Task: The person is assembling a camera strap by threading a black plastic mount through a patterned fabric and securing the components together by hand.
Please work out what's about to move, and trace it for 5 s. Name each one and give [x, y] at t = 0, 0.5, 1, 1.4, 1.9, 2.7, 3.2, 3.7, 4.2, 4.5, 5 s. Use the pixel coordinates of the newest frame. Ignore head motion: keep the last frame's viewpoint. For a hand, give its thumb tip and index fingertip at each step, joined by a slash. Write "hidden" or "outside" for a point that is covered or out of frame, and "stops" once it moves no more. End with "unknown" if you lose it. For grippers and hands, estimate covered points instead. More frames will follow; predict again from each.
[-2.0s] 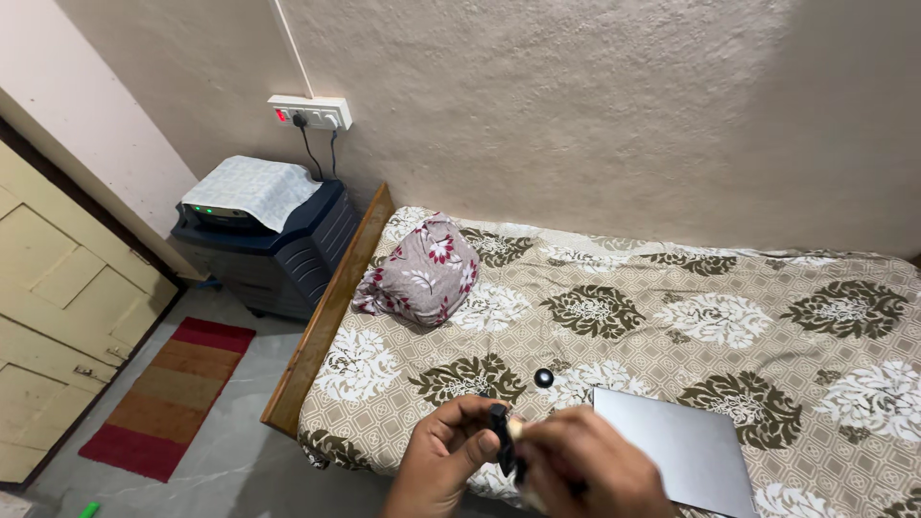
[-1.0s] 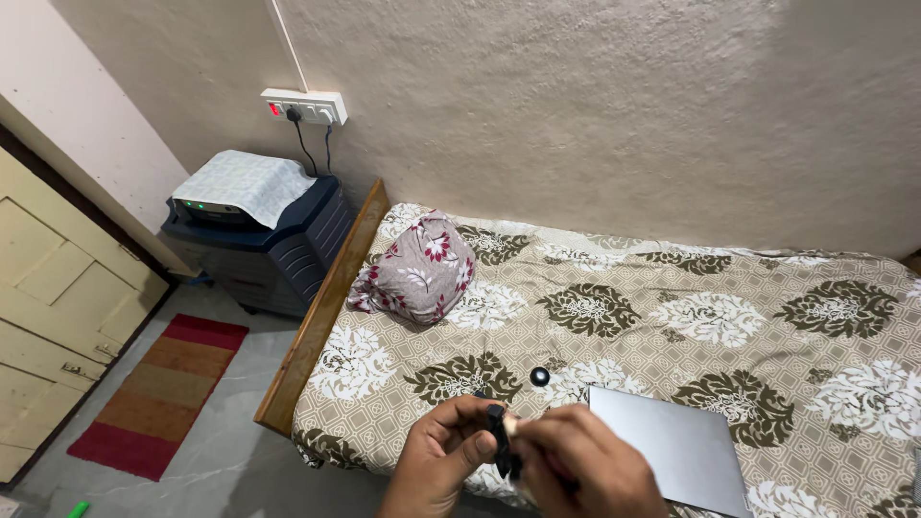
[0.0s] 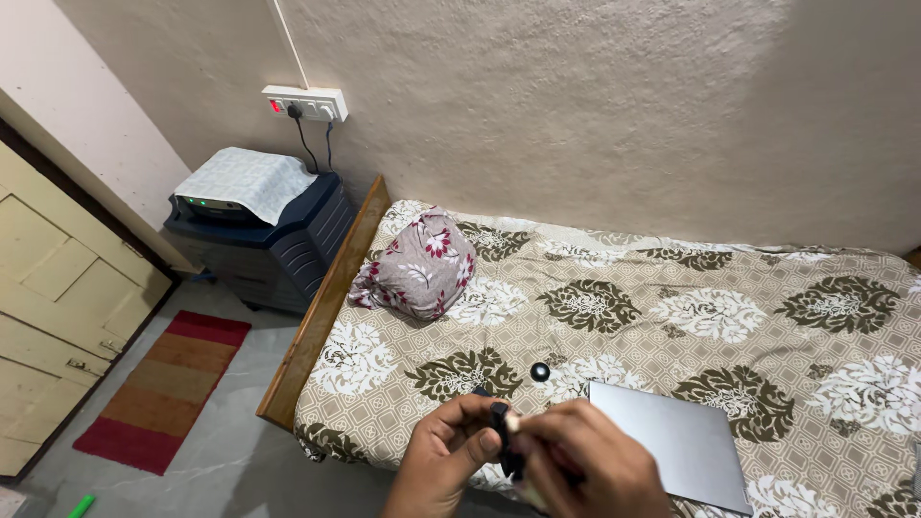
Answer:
small black plastic device: [504, 436] [505, 437] [499, 436] [503, 438] [503, 436] [497, 431] [502, 436] [492, 424] [486, 429] [481, 430] [479, 423]
pink, black and yellow patterned cloth: [531, 486] [524, 491] [524, 483] [520, 491] [536, 483] [530, 486] [529, 491] [552, 464] [556, 486] [533, 484] [530, 482]
right hand: [523, 446]/[528, 426] [523, 431]/[524, 414] [517, 445]/[519, 429] [514, 443]/[516, 427] [528, 427]/[529, 413] [526, 435]/[526, 418] [521, 430]/[531, 417] [543, 420]/[552, 393] [550, 450]/[523, 425] [537, 449]/[519, 426] [533, 454]/[523, 427]

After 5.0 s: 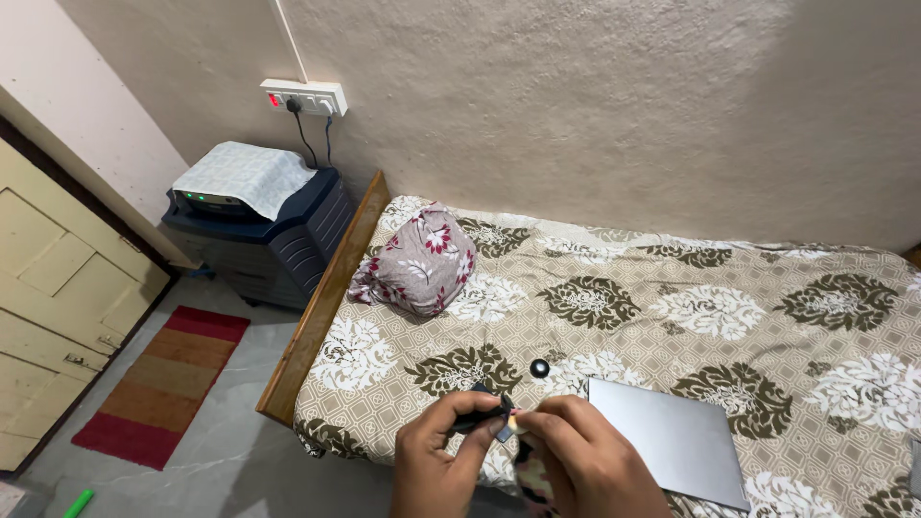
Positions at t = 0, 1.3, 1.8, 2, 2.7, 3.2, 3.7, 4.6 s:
small black plastic device: [481, 416] [496, 416] [506, 423] [489, 415] [503, 396] [516, 418] [494, 391] hidden
pink, black and yellow patterned cloth: [532, 475] [537, 476] [540, 474] [535, 477] [500, 454] [532, 479] [554, 461] [509, 398]
left hand: [495, 424]/[493, 403] [496, 429]/[495, 417] [505, 436]/[503, 426] [498, 424]/[496, 409] [488, 422]/[500, 385] [504, 434]/[512, 394] [484, 404]/[488, 372] [492, 422]/[493, 408]
right hand: [535, 447]/[525, 420] [538, 435]/[534, 422] [535, 430]/[541, 417] [531, 441]/[539, 429] [502, 443]/[493, 414] [534, 417]/[523, 388] [586, 411]/[580, 383] [528, 449]/[506, 417]

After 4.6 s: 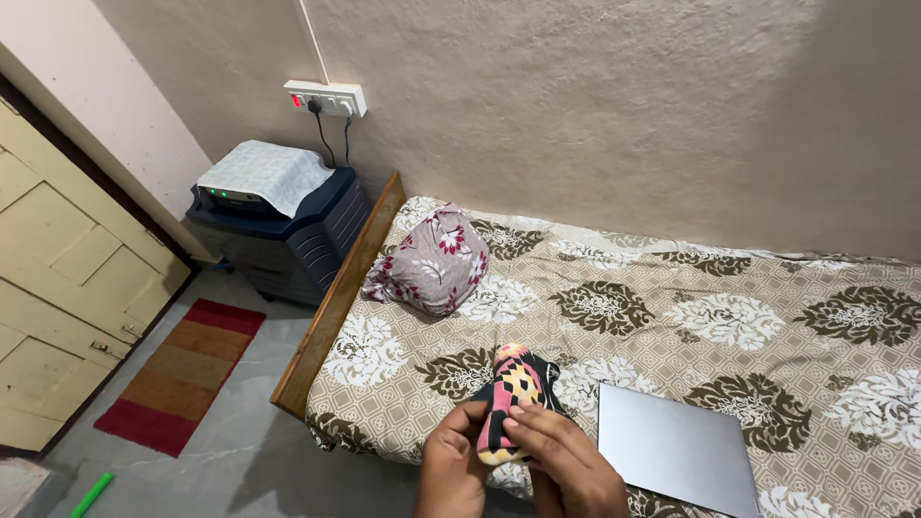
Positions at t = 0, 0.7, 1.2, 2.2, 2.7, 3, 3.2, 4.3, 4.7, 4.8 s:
pink, black and yellow patterned cloth: [515, 403] [526, 414] [521, 430] [511, 434] [511, 422] [503, 409] [501, 412] [536, 506] outside outside
left hand: [498, 427]/[499, 412] [494, 419]/[494, 383] [493, 425]/[493, 391] [489, 416]/[492, 383] [486, 404]/[492, 372] [490, 416]/[500, 375] [488, 426]/[500, 387] [504, 467]/[513, 456] [544, 510]/[551, 491] outside/[558, 502]
right hand: [534, 454]/[512, 422] [559, 458]/[535, 417] [542, 461]/[516, 431] [539, 454]/[515, 425] [534, 445]/[507, 419] [534, 434]/[506, 396] [530, 439]/[502, 395] outside outside outside

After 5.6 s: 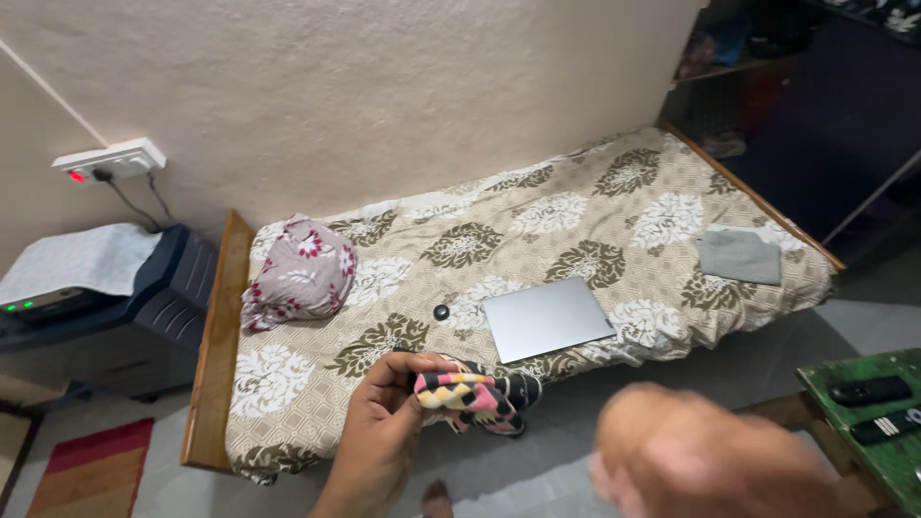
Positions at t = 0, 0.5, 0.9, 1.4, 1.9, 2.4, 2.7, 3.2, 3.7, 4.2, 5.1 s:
small black plastic device: hidden [434, 409] [470, 411] [443, 391] [410, 371] [411, 375] [395, 352] [415, 373] [408, 371] [410, 372] [414, 378]
pink, black and yellow patterned cloth: [475, 397] [477, 451] [494, 460] [471, 438] [438, 395] [434, 400] [446, 400] [443, 413] [431, 419] [427, 418] [434, 422]
left hand: [431, 389]/[432, 372] [454, 412]/[453, 392] [475, 418]/[468, 401] [442, 395]/[449, 379] [398, 354]/[408, 336] [402, 361]/[406, 349] [380, 342]/[381, 334] [422, 385]/[423, 359] [407, 382]/[415, 361] [409, 388]/[413, 365] [414, 393]/[416, 371]
right hand: [531, 445]/[550, 354] [480, 451]/[471, 403] [501, 437]/[485, 407] [468, 404]/[468, 386] [454, 361]/[443, 348] [442, 368]/[431, 357] [464, 368]/[457, 353] [442, 379]/[441, 366] [443, 401]/[430, 368] [435, 404]/[424, 370] [445, 403]/[427, 367]

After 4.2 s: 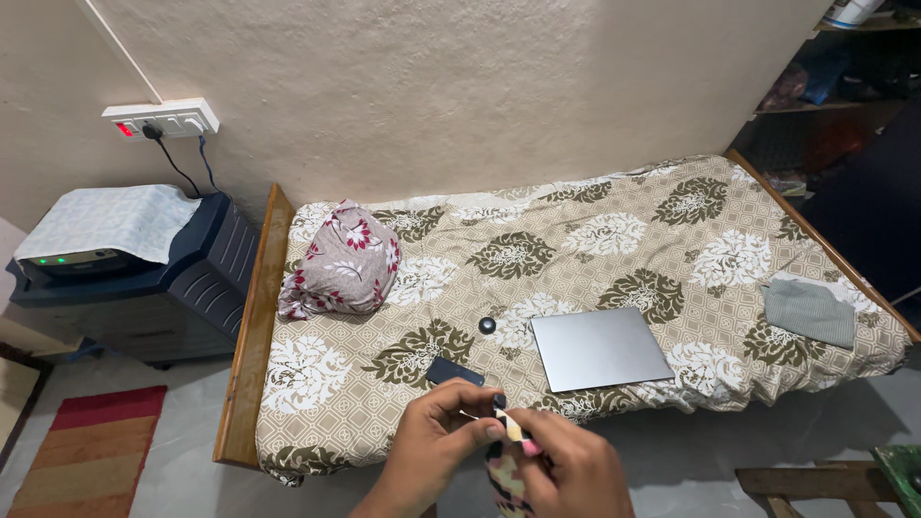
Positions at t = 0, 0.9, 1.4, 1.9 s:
small black plastic device: [498, 409] [506, 419] [542, 445] [644, 515]
pink, black and yellow patterned cloth: [512, 463] [522, 470] [556, 505] outside
left hand: [497, 428]/[501, 401] [506, 436]/[507, 410] [544, 462]/[544, 434] [638, 502]/[645, 493]
right hand: [522, 448]/[512, 408] [534, 450]/[517, 406] [577, 503]/[556, 453] outside

